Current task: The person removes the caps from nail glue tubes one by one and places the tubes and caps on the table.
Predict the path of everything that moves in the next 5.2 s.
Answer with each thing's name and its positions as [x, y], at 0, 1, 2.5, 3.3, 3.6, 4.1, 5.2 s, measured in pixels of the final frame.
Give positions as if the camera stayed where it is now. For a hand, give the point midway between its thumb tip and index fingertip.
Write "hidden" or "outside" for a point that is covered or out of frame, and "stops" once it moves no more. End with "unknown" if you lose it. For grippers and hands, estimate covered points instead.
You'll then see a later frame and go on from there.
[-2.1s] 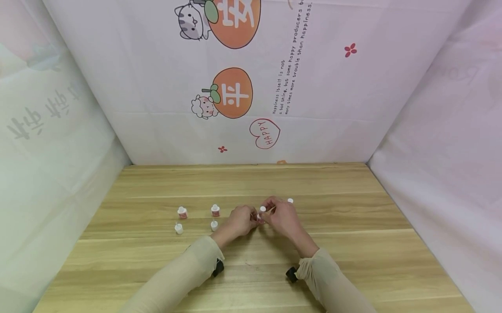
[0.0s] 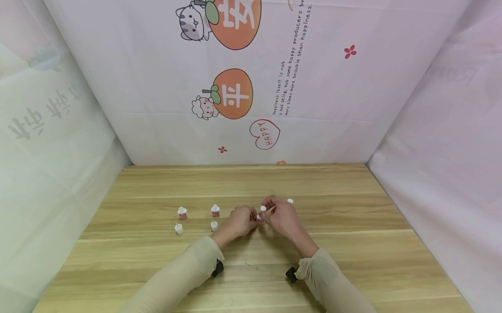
white nail glue cap: [263, 209] [264, 207] [269, 206] [269, 214] [268, 216] [264, 220] [251, 227]
left hand: [263, 223] [263, 223] [256, 219] [251, 215] [249, 213] [247, 208] [240, 197]
right hand: [267, 210] [268, 205] [274, 207] [270, 213] [270, 216] [268, 221] [256, 229]

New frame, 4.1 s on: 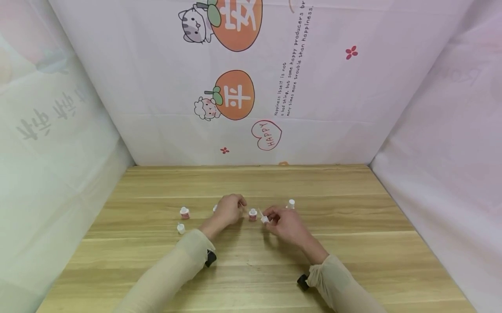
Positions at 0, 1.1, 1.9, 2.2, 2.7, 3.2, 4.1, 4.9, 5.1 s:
white nail glue cap: [265, 220] [253, 227] stops
left hand: [248, 208] [241, 197] [242, 199] [245, 199] [251, 200] [256, 202] [267, 203] [276, 205] [278, 205]
right hand: [269, 221] [257, 229] [259, 229] [267, 224] [273, 220] [279, 216] [287, 215] [293, 215] [294, 214]

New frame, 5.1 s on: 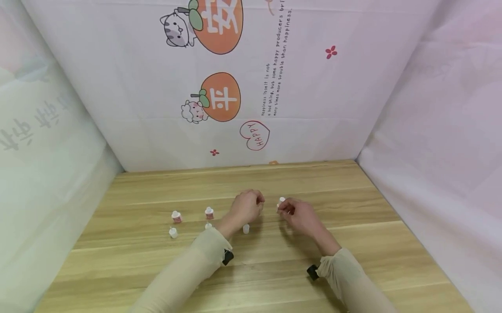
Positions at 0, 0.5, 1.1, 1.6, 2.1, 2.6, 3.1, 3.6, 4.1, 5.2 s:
left hand: [268, 203] [273, 203] [277, 203] [280, 204] [281, 204] [282, 209] stops
right hand: [284, 212] [285, 209] [289, 206] [291, 204] [290, 202] [290, 200] [288, 199] stops

